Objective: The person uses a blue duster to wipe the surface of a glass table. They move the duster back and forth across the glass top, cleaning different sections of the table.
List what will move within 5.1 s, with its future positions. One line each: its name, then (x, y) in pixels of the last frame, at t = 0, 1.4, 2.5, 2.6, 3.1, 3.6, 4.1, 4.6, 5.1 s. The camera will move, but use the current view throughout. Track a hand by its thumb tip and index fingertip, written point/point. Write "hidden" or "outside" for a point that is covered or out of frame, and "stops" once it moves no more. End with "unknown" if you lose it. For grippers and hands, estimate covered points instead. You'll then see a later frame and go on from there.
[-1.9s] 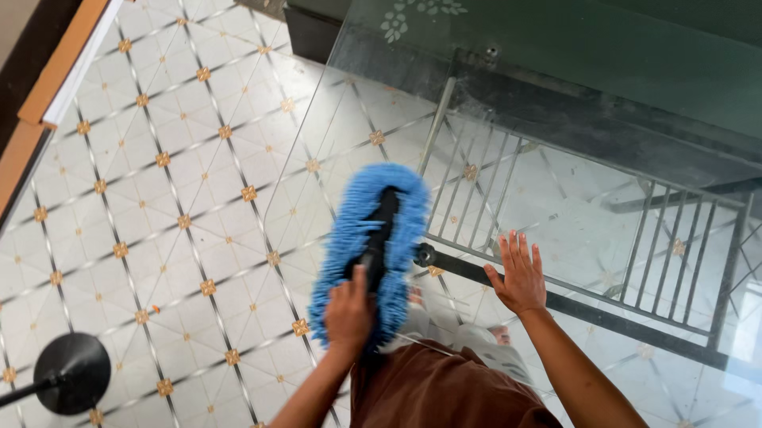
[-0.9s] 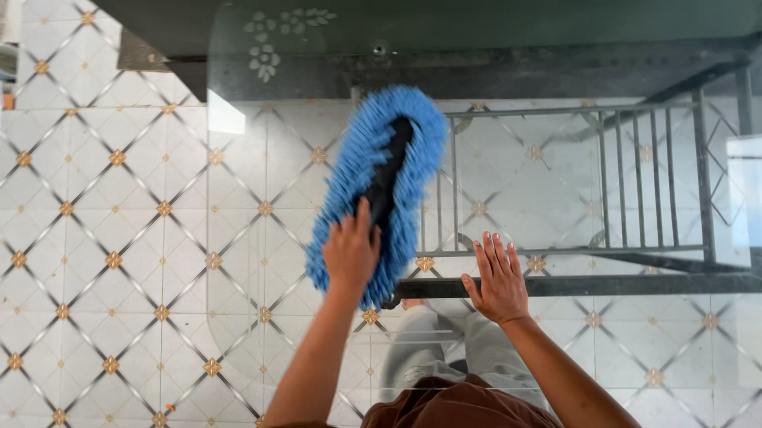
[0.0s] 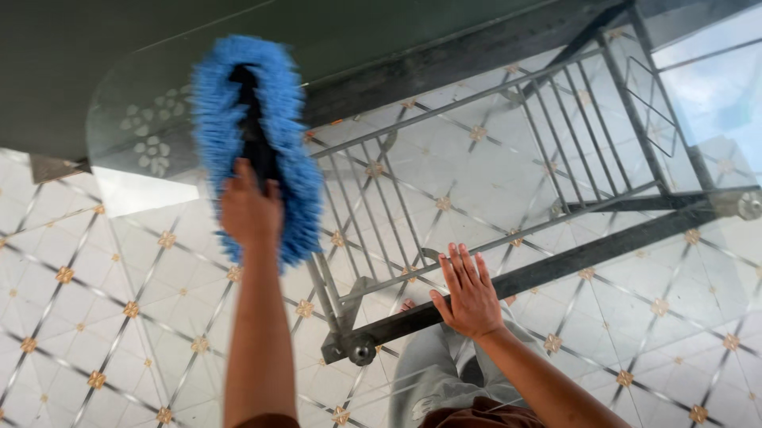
blue microfiber duster: (255, 149) (301, 267) (642, 144) (666, 107) (419, 120) (704, 180) outside (599, 307) outside
left hand: (270, 183)/(238, 162) (315, 299)/(284, 280) (618, 179)/(631, 145) (645, 138)/(661, 98) (425, 153)/(403, 126) (688, 217)/(694, 177) (669, 363)/(685, 344) (481, 323)/(446, 303) (403, 360)/(360, 347)
right hand: (433, 291)/(445, 254) (619, 262)/(641, 232) (630, 244)/(669, 220) (629, 246)/(668, 221) (634, 239)/(672, 212) outside outside (617, 338)/(624, 300) (730, 291)/outside

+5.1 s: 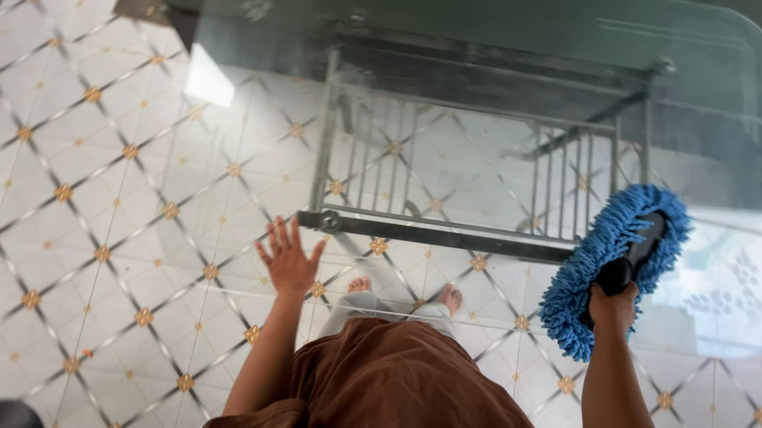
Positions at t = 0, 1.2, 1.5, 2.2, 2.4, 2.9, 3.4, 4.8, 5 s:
blue microfiber duster: (618, 269) (401, 160) (265, 235) (282, 167) (266, 237) (514, 187) (290, 155) (478, 87) (432, 68)
left hand: (321, 241)/(290, 217) (221, 241)/(192, 235) (153, 271)/(140, 261) (137, 279)/(141, 260) (130, 277)/(136, 257) (247, 223)/(217, 206) (244, 218)/(219, 204) (240, 211)/(208, 198) (242, 212)/(211, 199)
right hand: (590, 279)/(632, 276) (395, 185)/(417, 158) (295, 259)/(281, 226) (295, 200)/(301, 169) (302, 252)/(284, 222) (490, 198)/(529, 195) (319, 176)/(317, 140) (486, 70)/(497, 79) (420, 95)/(451, 76)

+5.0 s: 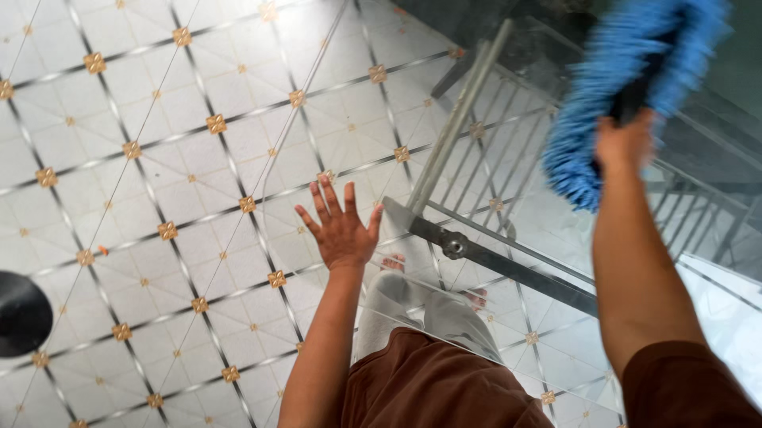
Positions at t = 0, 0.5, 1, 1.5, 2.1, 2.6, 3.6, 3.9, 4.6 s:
blue microfiber duster: (633, 93) (562, 233) (627, 262) (687, 326) (641, 326) (755, 358) outside outside outside
left hand: (380, 207)/(347, 182) (383, 205)/(349, 180) (403, 202)/(359, 177) (541, 292)/(530, 245) (573, 277)/(576, 239) (573, 265)/(577, 230) (591, 274)/(600, 239) (593, 278)/(603, 244) (596, 283)/(606, 248)
right hand: (602, 119)/(652, 109) (563, 272)/(589, 251) (604, 286)/(636, 280) (669, 346)/(705, 349) (626, 360)/(665, 350) (718, 360)/(745, 374) (748, 294)/outside outside outside

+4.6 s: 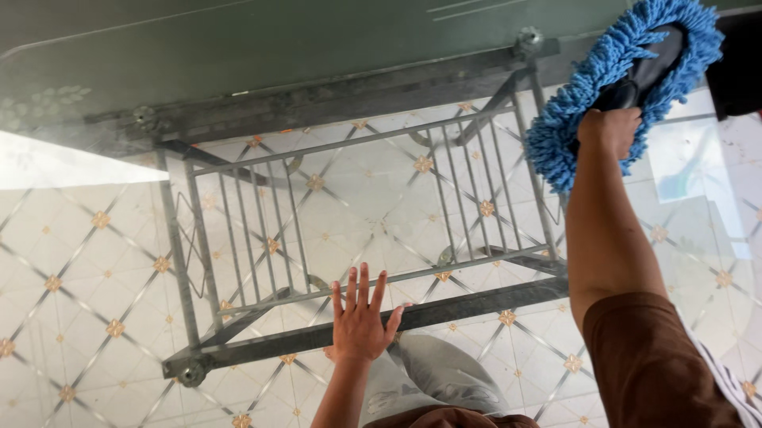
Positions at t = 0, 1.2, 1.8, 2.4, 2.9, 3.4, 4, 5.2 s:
blue microfiber duster: (623, 90) (385, 145) (455, 72) (175, 201) (321, 143) (51, 269) (191, 183) (413, 197)
left hand: (400, 307)/(382, 271) (399, 304)/(382, 267) (421, 305)/(392, 262) (246, 218)/(199, 232) (318, 184)/(304, 144) (99, 294)/(32, 291) (207, 226)/(173, 201) (405, 229)/(403, 201)
right hand: (595, 109)/(630, 112) (421, 169)/(415, 125) (445, 109)/(476, 89) (361, 192)/(377, 159) (361, 194)/(375, 160) (369, 188)/(384, 158) (374, 188)/(389, 157) (515, 266)/(534, 245)

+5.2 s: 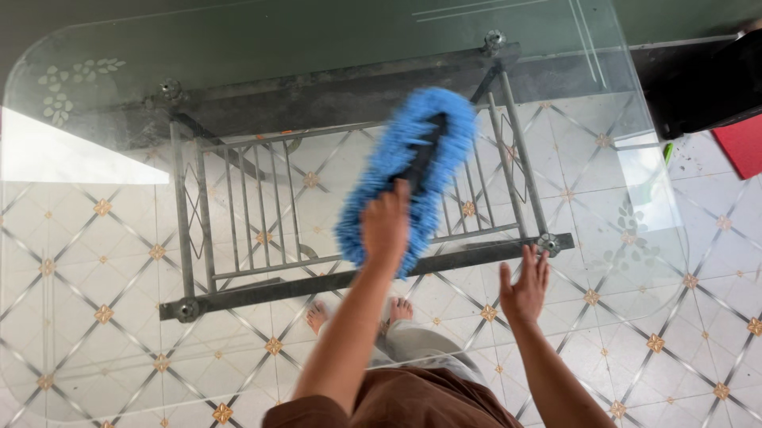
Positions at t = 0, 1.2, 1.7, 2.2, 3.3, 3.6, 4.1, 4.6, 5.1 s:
blue microfiber duster: (407, 178) (429, 228) (324, 246) (301, 202) (200, 362) (247, 233) (267, 337) (368, 253) (483, 234)
left hand: (395, 210)/(396, 181) (390, 298)/(378, 274) (232, 357)/(192, 353) (237, 365)/(185, 369) (213, 405)/outside (217, 394)/(131, 404) (215, 393)/(140, 380) (256, 325)/(225, 299) (281, 321)/(254, 291)
right hand: (503, 264)/(527, 245) (430, 264)/(450, 229) (340, 276)/(340, 238) (314, 231)/(317, 194) (249, 361)/(206, 347) (264, 265)/(258, 223) (306, 357)/(279, 325) (373, 292)/(385, 255) (468, 257)/(500, 234)

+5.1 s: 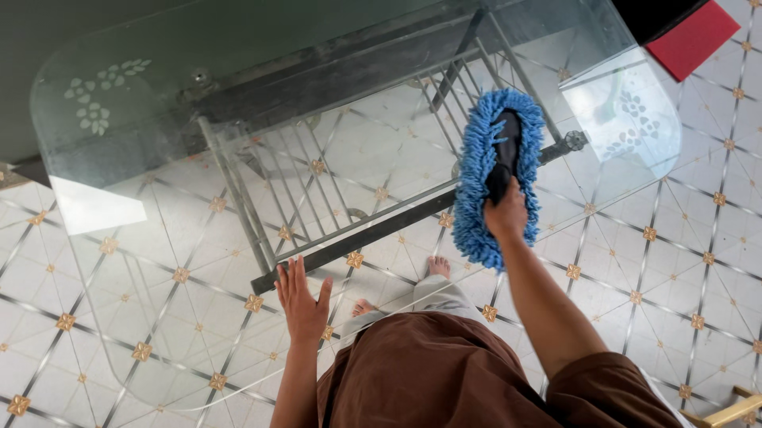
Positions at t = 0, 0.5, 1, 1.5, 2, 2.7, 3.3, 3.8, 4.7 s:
blue microfiber duster: (499, 176) (416, 222) (485, 158) (531, 158) (476, 188) (496, 175) (616, 140) (619, 134) (563, 114)
left hand: (331, 279)/(299, 256) (355, 266)/(325, 239) (362, 268)/(333, 238) (371, 260)/(332, 233) (414, 234)/(376, 193) (419, 241)/(376, 192) (432, 246)/(395, 193) (433, 249)/(398, 195) (343, 199)/(309, 178)
right hand: (488, 200)/(514, 173) (441, 248)/(431, 212) (480, 190)/(499, 158) (530, 193)/(552, 159) (493, 222)/(498, 180) (518, 212)/(518, 168) (599, 160)/(633, 140) (588, 146)/(629, 139) (546, 133)/(578, 120)

